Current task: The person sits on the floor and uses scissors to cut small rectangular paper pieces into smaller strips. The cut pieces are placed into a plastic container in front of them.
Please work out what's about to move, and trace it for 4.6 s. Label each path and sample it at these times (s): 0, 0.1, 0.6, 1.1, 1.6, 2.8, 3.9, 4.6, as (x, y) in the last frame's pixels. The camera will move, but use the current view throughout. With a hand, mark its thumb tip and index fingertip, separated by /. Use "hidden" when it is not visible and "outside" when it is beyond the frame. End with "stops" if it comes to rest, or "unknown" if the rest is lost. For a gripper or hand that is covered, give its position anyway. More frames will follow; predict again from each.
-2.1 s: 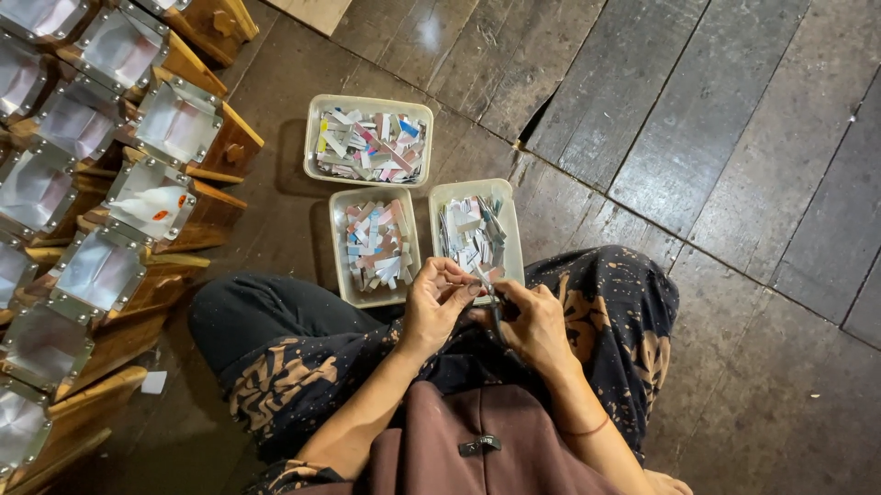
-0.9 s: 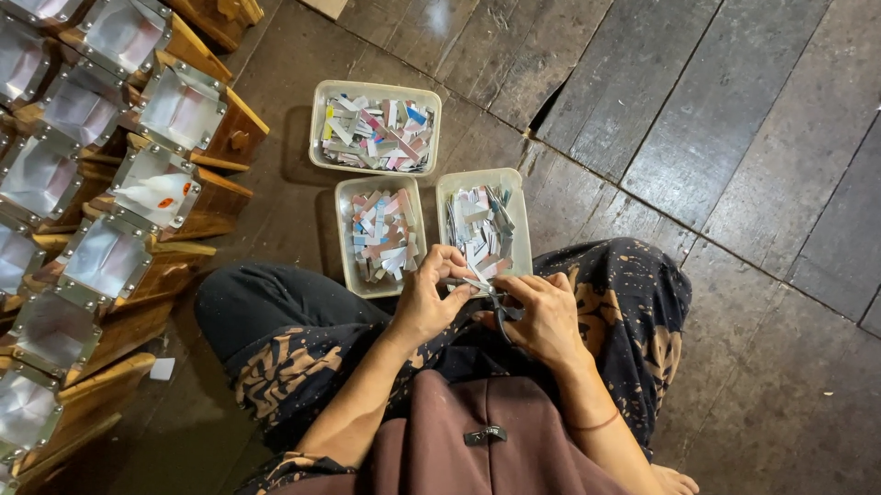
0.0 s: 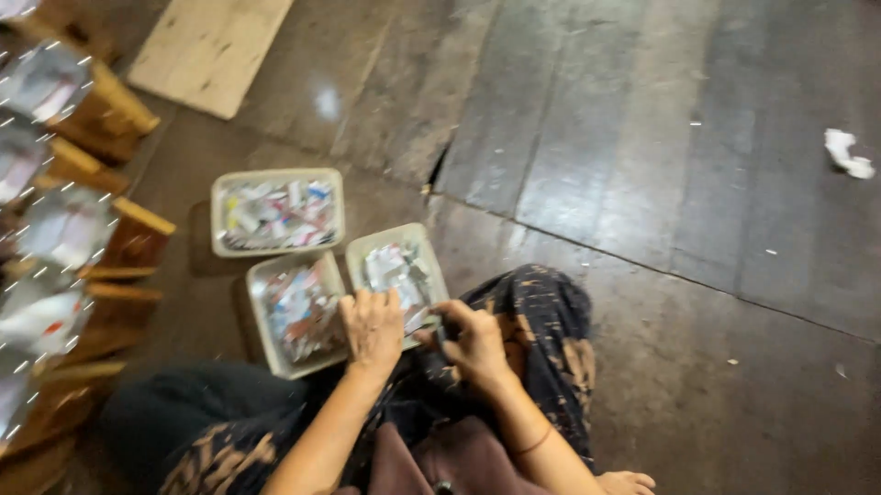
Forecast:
black-handled scissors: (439, 327) (437, 330) (436, 330) (436, 334) (433, 336) (417, 352) (421, 353) (423, 348)
left hand: (396, 305)/(394, 300) (392, 305)/(394, 290) (396, 314)/(398, 300) (399, 336)/(397, 314) (387, 333)/(383, 319) (397, 335)/(398, 333) (404, 343)/(401, 337) (392, 337)/(392, 324)
right hand: (418, 338)/(431, 313) (421, 344)/(429, 312) (422, 344)/(432, 312) (417, 344)/(431, 314) (414, 351)/(428, 320) (421, 369)/(409, 336) (403, 369)/(419, 338) (409, 357)/(421, 330)

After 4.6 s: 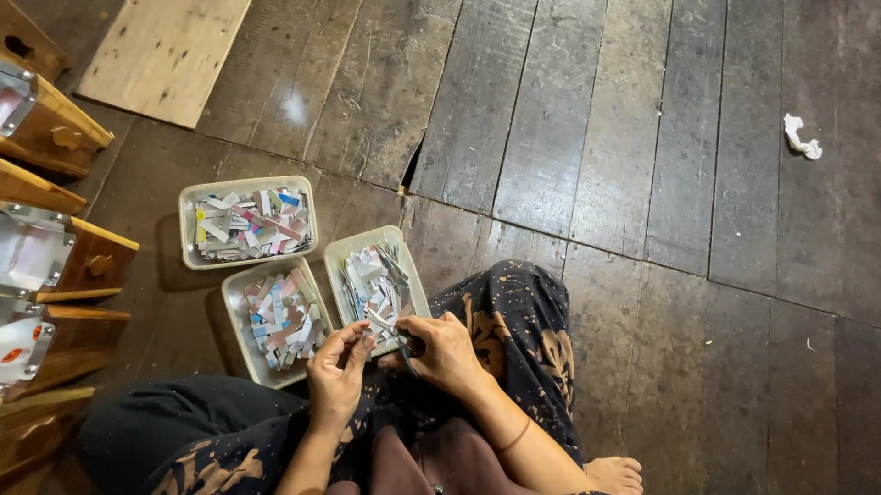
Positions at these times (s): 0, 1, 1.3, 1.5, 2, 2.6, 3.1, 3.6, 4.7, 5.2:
left hand: (369, 338)/(368, 325) (369, 338)/(367, 326) (371, 339)/(365, 326) (371, 339)/(363, 325) (367, 337)/(360, 325) (362, 341)/(348, 320) (365, 347)/(350, 330) (368, 350)/(351, 333) (348, 326)/(339, 327) (365, 338)/(354, 316)
right hand: (388, 357)/(399, 328) (384, 363)/(396, 327) (386, 363)/(396, 328) (386, 363)/(396, 328) (384, 365)/(397, 330) (394, 375)/(383, 343) (378, 380)/(383, 342) (382, 379)/(384, 343) (378, 371)/(385, 343) (380, 380)/(387, 340)

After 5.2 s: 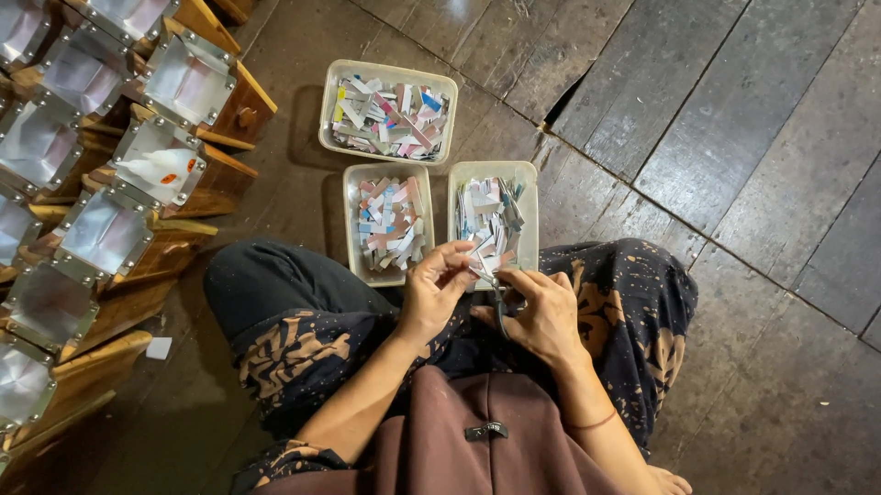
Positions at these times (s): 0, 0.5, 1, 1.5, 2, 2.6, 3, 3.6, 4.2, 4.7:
black-handled scissors: (497, 296) (498, 295) (500, 296) (512, 290) (500, 297) (500, 299) (524, 289) (529, 277) (533, 283) (522, 284)
small paper strip: (480, 272) (482, 273) (484, 274) (490, 275) (478, 280) (478, 280) (453, 265) hidden hidden hidden
left hand: (476, 271)/(471, 245) (488, 278)/(470, 250) (487, 276)/(469, 256) (485, 273)/(480, 263) (476, 282)/(464, 258) (478, 284)/(465, 261) (466, 269)/(464, 250) (481, 255)/(488, 252) (485, 265)/(500, 249) (488, 277)/(488, 256)
right hand: (478, 317)/(496, 281) (484, 311)/(496, 279) (497, 311)/(494, 279) (492, 308)/(509, 277) (481, 317)/(497, 282) (482, 316)/(498, 283) (499, 300)/(517, 271) (504, 285)/(523, 261) (508, 285)/(531, 267) (500, 288)/(520, 267)

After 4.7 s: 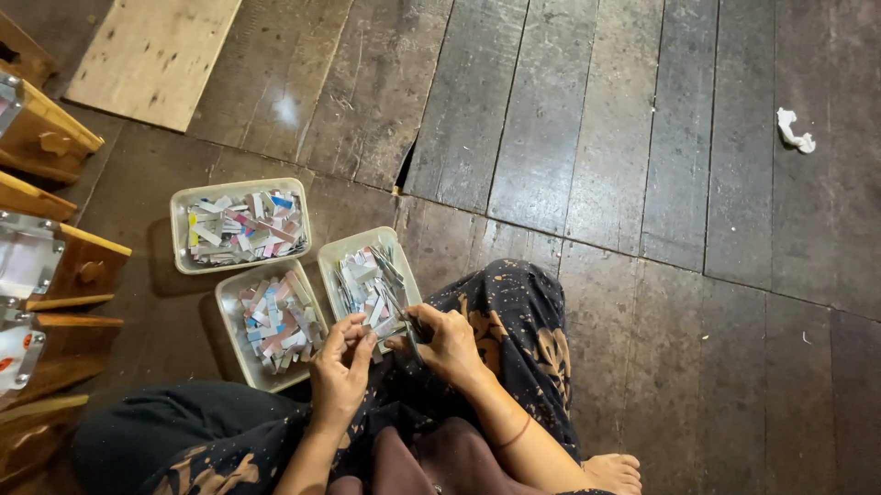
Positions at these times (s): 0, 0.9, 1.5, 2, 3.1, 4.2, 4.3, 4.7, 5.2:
black-handled scissors: (410, 331) (409, 330) (410, 331) (405, 333) (391, 348) (402, 341) (401, 336) (389, 352) (390, 353)
small paper strip: (384, 330) (389, 331) (385, 330) (384, 333) (372, 333) (378, 334) (376, 330) (370, 338) (367, 339)
left hand: (372, 337)/(366, 318) (375, 336)/(373, 326) (370, 332)/(366, 324) (370, 335)/(366, 326) (369, 338)/(353, 317) (370, 335)/(350, 326) stops
right hand: (391, 343)/(405, 316) (390, 345)/(404, 318) (390, 343)/(404, 316) (386, 348)/(400, 320) (399, 367)/(383, 331) (403, 357)/(396, 326) (401, 357)/(399, 323) (378, 376)/(382, 338) (377, 378)/(385, 340)

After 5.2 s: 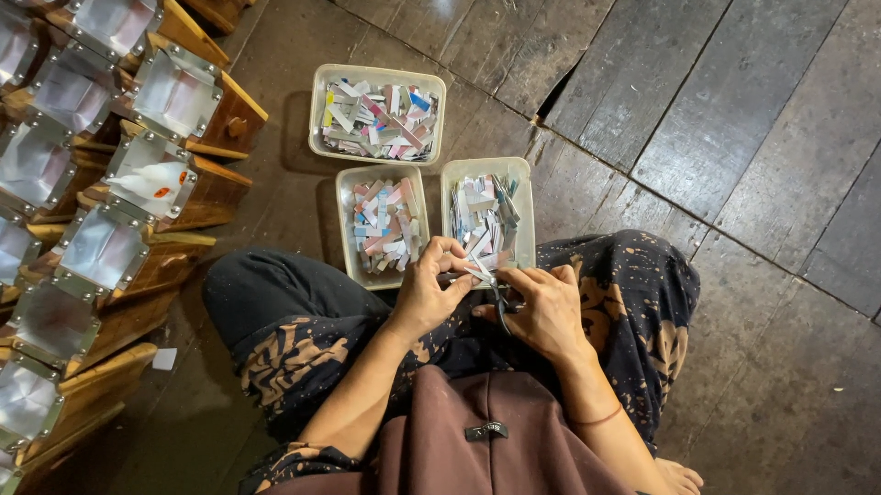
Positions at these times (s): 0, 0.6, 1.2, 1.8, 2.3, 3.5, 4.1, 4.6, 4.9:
black-handled scissors: (497, 294) (507, 287) (497, 291) (498, 292) (504, 292) (500, 296) (538, 273) stops
left hand: (476, 280)/(461, 258) (467, 256)/(454, 251) (482, 272)/(467, 246) (487, 276)/(467, 252) (489, 272)/(471, 256) (478, 278)/(461, 259) (456, 244)/(462, 231) (474, 260)/(486, 239) (482, 265)/(495, 235)
right hand: (477, 314)/(495, 280) (480, 303)/(495, 279) (487, 311)/(497, 277) (510, 309)/(496, 275) (510, 307)/(500, 277) (480, 313)/(498, 281) (509, 274)/(531, 259) stops

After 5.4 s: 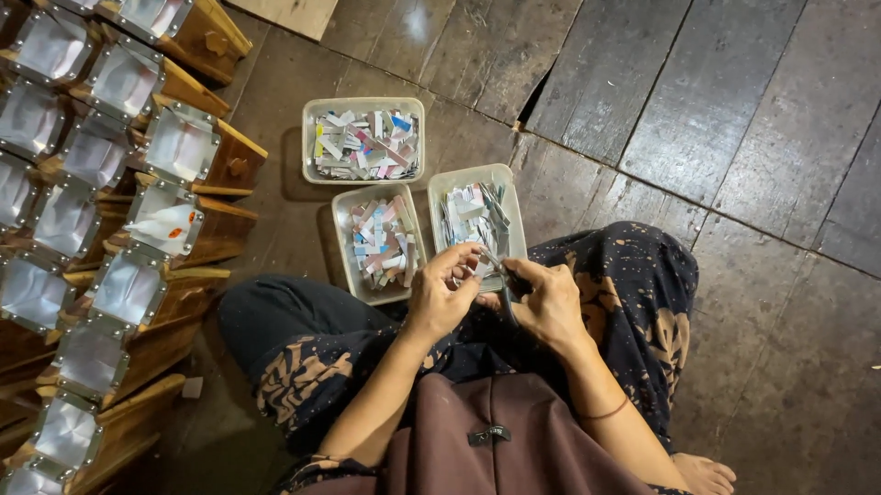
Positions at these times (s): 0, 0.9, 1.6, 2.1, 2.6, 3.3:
left hand: (478, 278)/(483, 247) (488, 267)/(489, 263) (485, 266)/(486, 248) (467, 281)/(465, 244) (469, 283)/(465, 250) (473, 279)/(462, 251)
right hand: (503, 302)/(503, 266) (492, 304)/(498, 272) (495, 302)/(508, 273) (480, 317)/(494, 280) stops

